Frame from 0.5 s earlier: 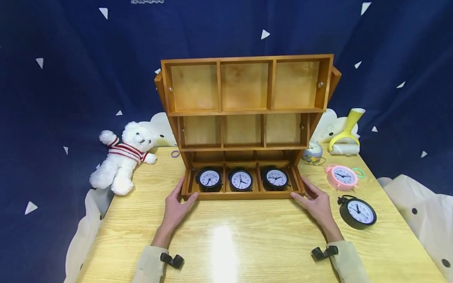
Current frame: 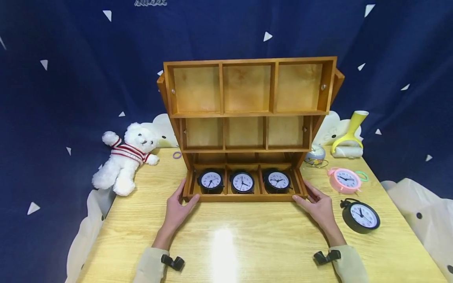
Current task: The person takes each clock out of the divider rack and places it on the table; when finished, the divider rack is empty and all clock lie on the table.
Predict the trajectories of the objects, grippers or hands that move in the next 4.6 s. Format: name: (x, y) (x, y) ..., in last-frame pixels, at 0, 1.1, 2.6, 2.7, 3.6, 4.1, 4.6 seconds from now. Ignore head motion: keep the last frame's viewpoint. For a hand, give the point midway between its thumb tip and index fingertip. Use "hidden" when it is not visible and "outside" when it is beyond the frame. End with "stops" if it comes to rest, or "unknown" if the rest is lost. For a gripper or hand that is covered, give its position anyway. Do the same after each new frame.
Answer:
small black alarm clock: (211, 181) (211, 181) (211, 179) (211, 179) (208, 176) (193, 179) (177, 180)
left hand: (194, 187) (198, 180) (214, 181) (214, 180) (211, 177) (196, 180) (179, 181)

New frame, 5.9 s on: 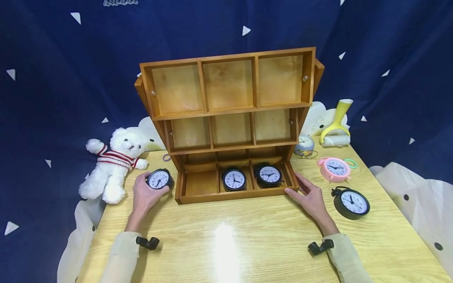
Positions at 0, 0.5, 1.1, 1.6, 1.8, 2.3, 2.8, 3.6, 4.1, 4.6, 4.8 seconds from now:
left hand: (161, 180) (164, 179) (162, 178) (160, 176) (162, 174) (180, 174) (217, 178) (236, 178) (238, 179) (240, 185) (241, 186)

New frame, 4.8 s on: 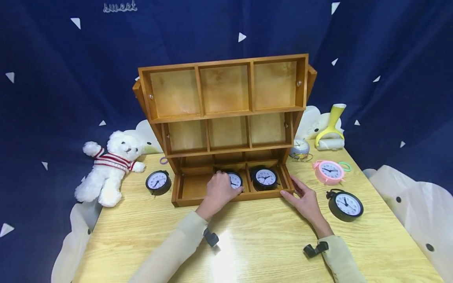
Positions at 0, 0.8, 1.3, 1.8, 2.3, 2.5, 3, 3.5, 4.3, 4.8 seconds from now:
small black alarm clock: (232, 182) (233, 182) (234, 180) (235, 176) (229, 176) (225, 179) (204, 188) (175, 195) (153, 211) (151, 215)
left hand: (238, 189) (237, 185) (238, 185) (237, 177) (232, 178) (229, 180) (207, 189) (179, 195) (157, 210) (154, 214)

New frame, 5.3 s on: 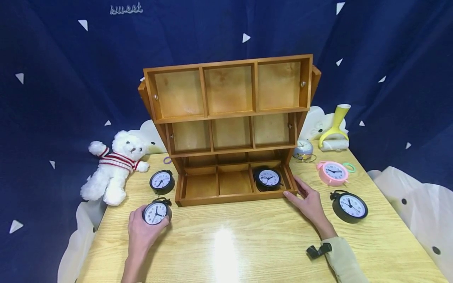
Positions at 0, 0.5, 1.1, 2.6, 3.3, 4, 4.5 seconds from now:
left hand: (159, 213) (165, 199) (190, 190) (249, 184) (268, 178) (271, 183) (272, 183)

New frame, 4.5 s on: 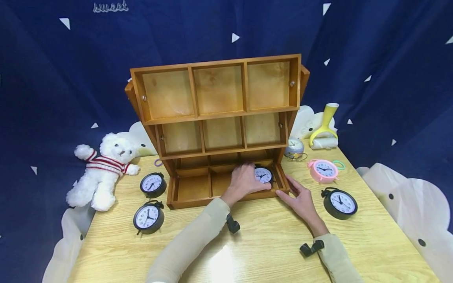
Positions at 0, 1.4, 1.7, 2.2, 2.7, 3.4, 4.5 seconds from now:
small black alarm clock: (261, 175) (247, 178) (245, 178) (231, 180) (202, 182) (142, 197) (110, 225)
left hand: (264, 182) (250, 179) (248, 179) (234, 182) (206, 185) (145, 197) (112, 225)

